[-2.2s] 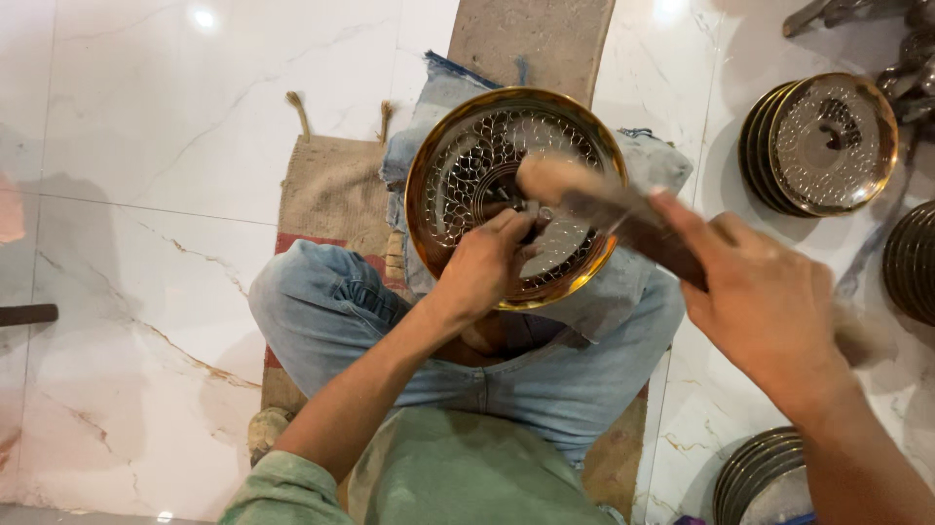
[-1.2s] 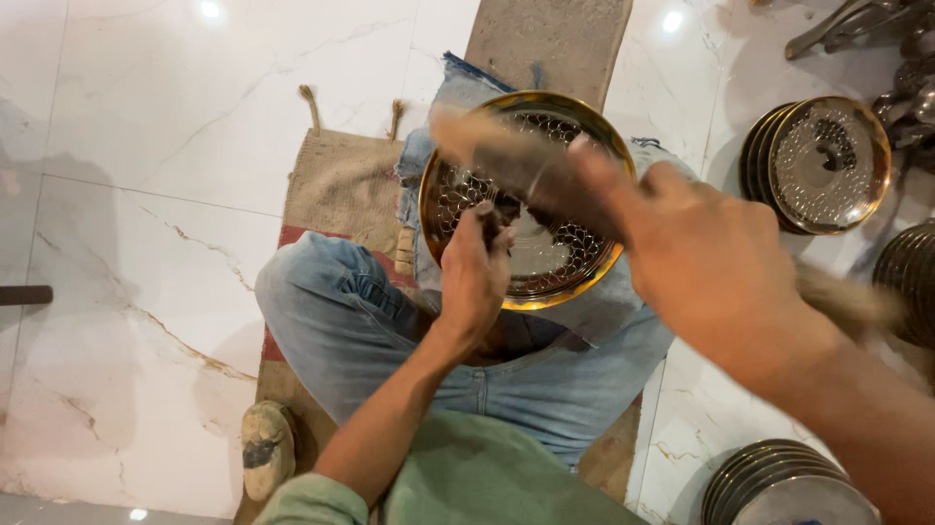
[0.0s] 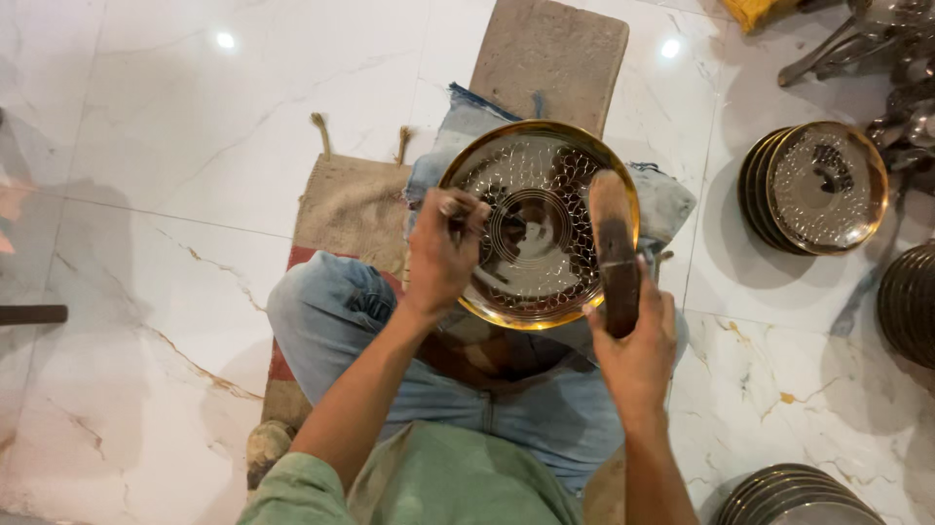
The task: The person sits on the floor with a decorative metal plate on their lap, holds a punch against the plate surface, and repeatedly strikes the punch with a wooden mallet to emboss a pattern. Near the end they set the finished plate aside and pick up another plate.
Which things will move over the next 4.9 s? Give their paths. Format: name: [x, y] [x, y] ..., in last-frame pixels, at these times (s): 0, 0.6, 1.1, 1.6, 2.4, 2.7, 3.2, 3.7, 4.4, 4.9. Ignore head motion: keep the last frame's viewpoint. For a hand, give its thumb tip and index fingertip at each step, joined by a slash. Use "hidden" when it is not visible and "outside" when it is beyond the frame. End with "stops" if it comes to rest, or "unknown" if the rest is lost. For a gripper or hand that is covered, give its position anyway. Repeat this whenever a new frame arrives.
wooden mallet: [619, 274] [695, 302] [709, 257] [685, 244] [679, 337] [692, 372] [688, 326] [652, 351] [661, 227] [811, 265]
metal punch: [456, 214] [530, 238] [535, 245] [553, 248] [572, 273] [592, 240] [604, 261] [601, 275] [522, 232] [573, 238]
left hand: [481, 206]/[464, 202] [551, 260]/[537, 227] [550, 263]/[544, 231] [556, 276]/[553, 255] [571, 279]/[587, 247] [580, 259]/[609, 225] [586, 276]/[626, 255] [577, 280]/[615, 274] [537, 250]/[524, 228] [569, 264]/[580, 228]
right hand: [590, 309]/[645, 253] [639, 325]/[691, 297] [687, 264]/[680, 184] [717, 299]/[677, 223] [679, 375]/[709, 316] [632, 377]/[716, 353] [670, 359]/[740, 310] [632, 382]/[695, 343] [674, 269]/[645, 168] [716, 303]/[844, 249]

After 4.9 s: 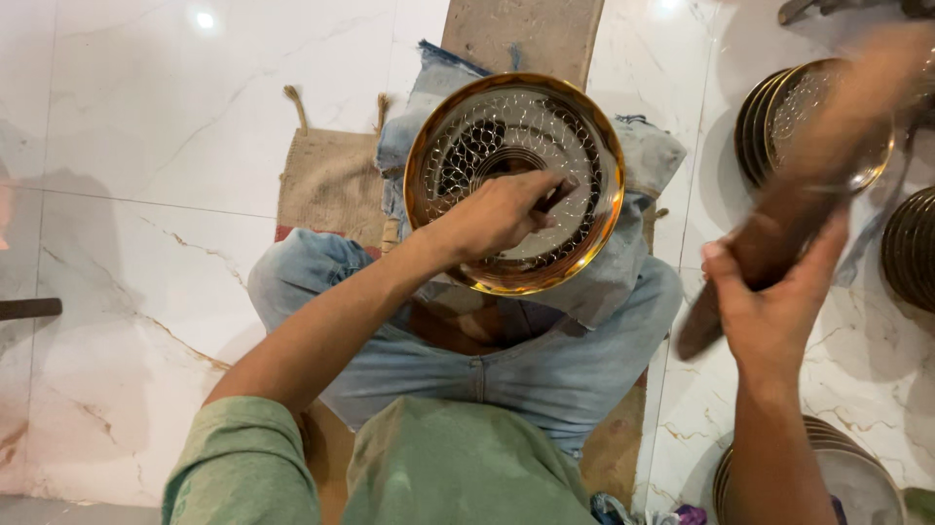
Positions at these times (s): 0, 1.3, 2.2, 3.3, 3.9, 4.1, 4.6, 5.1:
wooden mallet: [796, 204] [684, 203] [664, 273] [679, 227] [663, 213] [699, 248] [672, 321] [675, 225]
metal punch: [555, 195] [506, 201] [555, 219] [492, 224] [534, 213] [555, 225] [569, 246] [501, 219]
left hand: [552, 223]/[562, 185] [507, 210]/[503, 192] [555, 245]/[577, 213] [511, 229]/[497, 209] [536, 234]/[540, 201] [546, 245]/[568, 209] [537, 262]/[580, 242] [511, 237]/[501, 214]
right hand: [700, 252]/[830, 184] [689, 221]/[625, 149] [672, 306]/[685, 250] [649, 229]/[594, 148] [655, 255]/[690, 168] [665, 296]/[710, 233] [627, 334]/[683, 296] [647, 227]/[598, 149]

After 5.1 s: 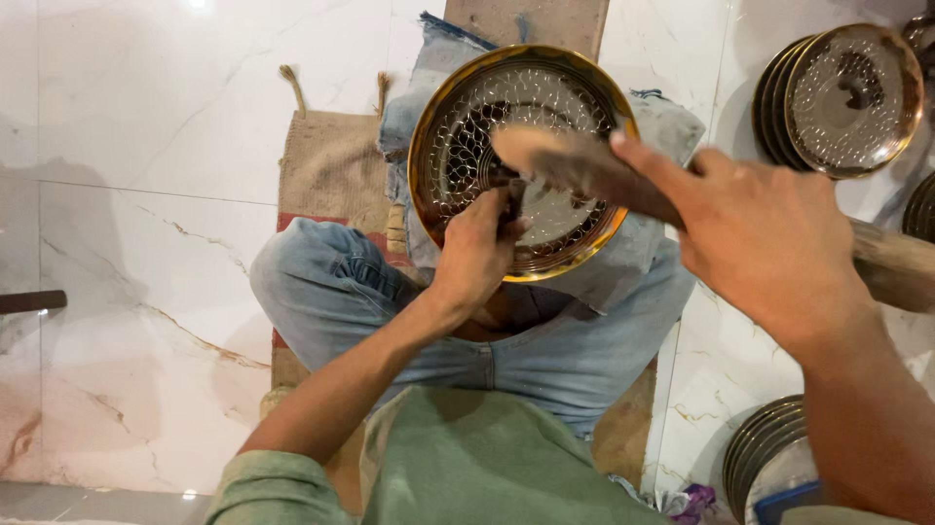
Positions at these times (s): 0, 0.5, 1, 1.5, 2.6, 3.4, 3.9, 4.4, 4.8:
wooden mallet: [701, 204] [734, 163] [736, 274] [670, 291] [634, 194] [658, 179] [556, 106] [670, 190] [682, 248]
metal punch: [513, 201] [555, 199] [584, 233] [575, 239] [447, 184] [454, 217] [455, 216] [523, 203] [517, 190]
left hand: [523, 221]/[513, 196] [552, 226]/[562, 181] [559, 253]/[597, 225] [551, 255]/[591, 229] [481, 192]/[455, 175] [476, 222]/[456, 220] [482, 221]/[464, 216] [517, 231]/[529, 198] [526, 222]/[526, 181]
right hand: [671, 207]/[619, 125] [686, 220]/[757, 138] [660, 304]/[711, 263] [634, 319]/[689, 271] [602, 233]/[660, 168] [619, 182]/[528, 127] [576, 171]/[564, 69] [656, 241]/[686, 145] [650, 291]/[711, 215]

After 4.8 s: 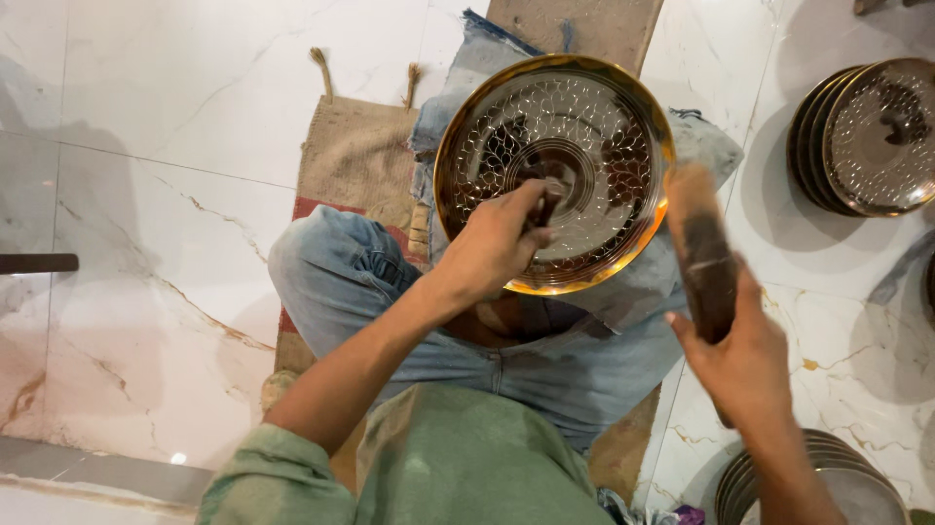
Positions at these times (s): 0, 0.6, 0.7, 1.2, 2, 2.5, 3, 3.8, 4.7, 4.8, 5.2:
wooden mallet: [707, 277] [704, 214] [648, 196] [592, 169] [659, 171] [711, 209] [669, 331] [646, 199] [655, 352] [648, 366] [702, 384]
metal punch: [545, 203] [497, 221] [484, 228] [468, 243] [501, 223] [554, 220] [571, 208] [509, 213] [591, 278] [598, 256] [605, 262]
left hand: [551, 236]/[555, 194] [515, 233]/[502, 217] [510, 239]/[490, 231] [501, 239]/[479, 237] [525, 235]/[513, 221] [547, 245]/[563, 214] [580, 229]/[593, 201] [530, 232]/[516, 208] [559, 290]/[601, 280] [568, 271]/[617, 251] [572, 275]/[620, 262]
right hand: [668, 317]/[741, 247] [680, 210]/[595, 151] [652, 216]/[578, 139] [600, 200]/[548, 115] [659, 212]/[626, 109] [706, 267]/[735, 170] [629, 363]/[696, 320] [660, 250]/[646, 150] [620, 368]/[671, 342] [605, 381]/[675, 357] [645, 378]/[753, 368]

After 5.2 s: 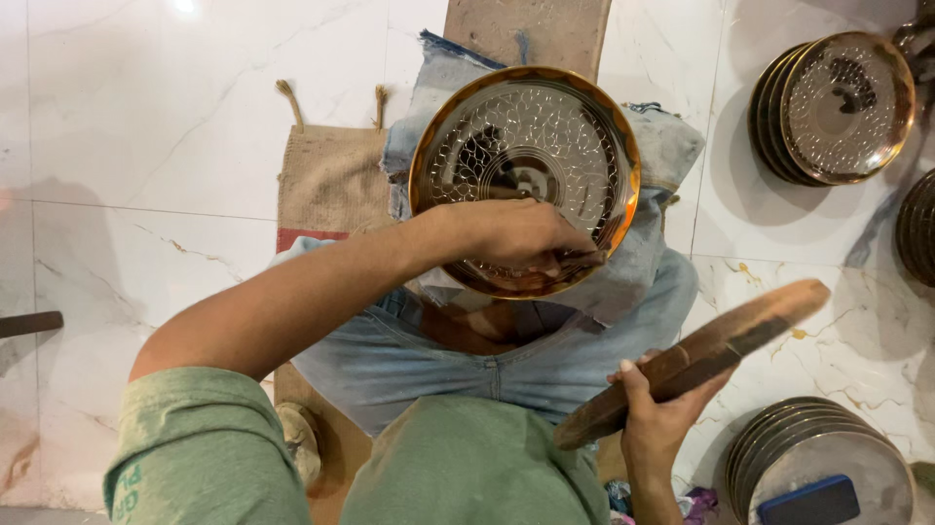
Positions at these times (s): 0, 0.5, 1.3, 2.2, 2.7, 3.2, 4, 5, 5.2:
wooden mallet: [690, 365] [642, 302] [766, 134] [672, 314] [693, 332] [707, 241] [666, 188] [692, 296] [661, 292]
metal punch: [583, 258] [558, 238] [481, 212] [567, 246] [579, 240] [550, 216] [478, 226] [568, 234] [557, 200]
left hand: [553, 274]/[597, 256] [535, 258]/[569, 230] [504, 224]/[481, 200] [543, 265]/[577, 241] [545, 255]/[588, 233] [540, 241]/[557, 210] [505, 213]/[485, 207] [541, 251]/[579, 227] [549, 231]/[574, 201]
right hand: [634, 366]/[736, 343] [624, 350]/[663, 276] [654, 202]/[756, 111] [625, 333]/[685, 298] [625, 343]/[719, 318] [662, 290]/[730, 223] [628, 188]/[572, 116] [638, 310]/[694, 278] [625, 328]/[683, 287]

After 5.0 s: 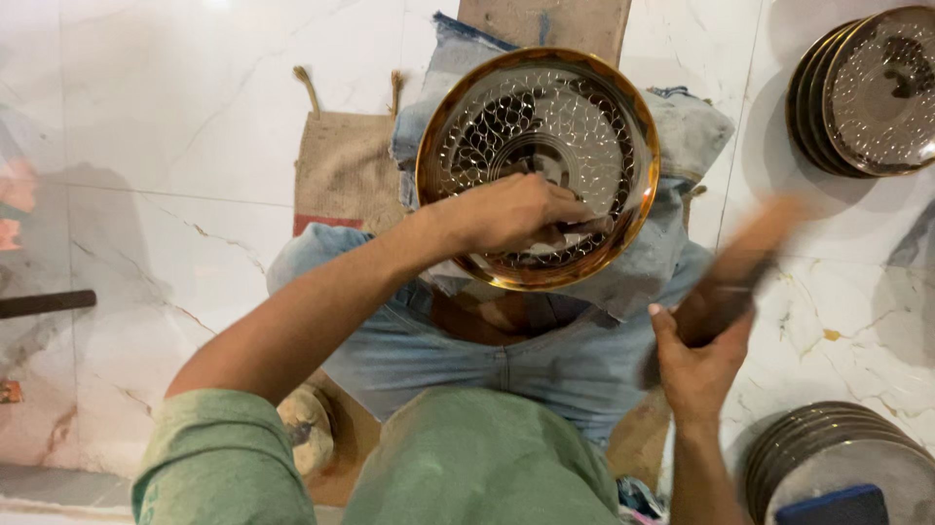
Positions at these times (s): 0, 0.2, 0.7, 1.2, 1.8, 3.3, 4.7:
wooden mallet: [720, 295] [687, 289] [702, 253] [714, 218] [715, 229] [710, 233] [691, 249]
metal punch: [587, 226] [576, 191] [590, 207] [533, 185] [548, 184] [537, 201] [540, 209]
left hand: [559, 244]/[599, 219] [568, 223]/[595, 192] [566, 230]/[604, 196] [539, 206]/[533, 169] [551, 208]/[557, 167] [537, 234]/[545, 181] [542, 238]/[555, 198]
right hand: [660, 308]/[723, 276] [646, 326]/[710, 285] [669, 289]/[737, 247] [710, 228]/[689, 137] [693, 237]/[704, 140] [674, 283]/[741, 234] [673, 266]/[696, 183]

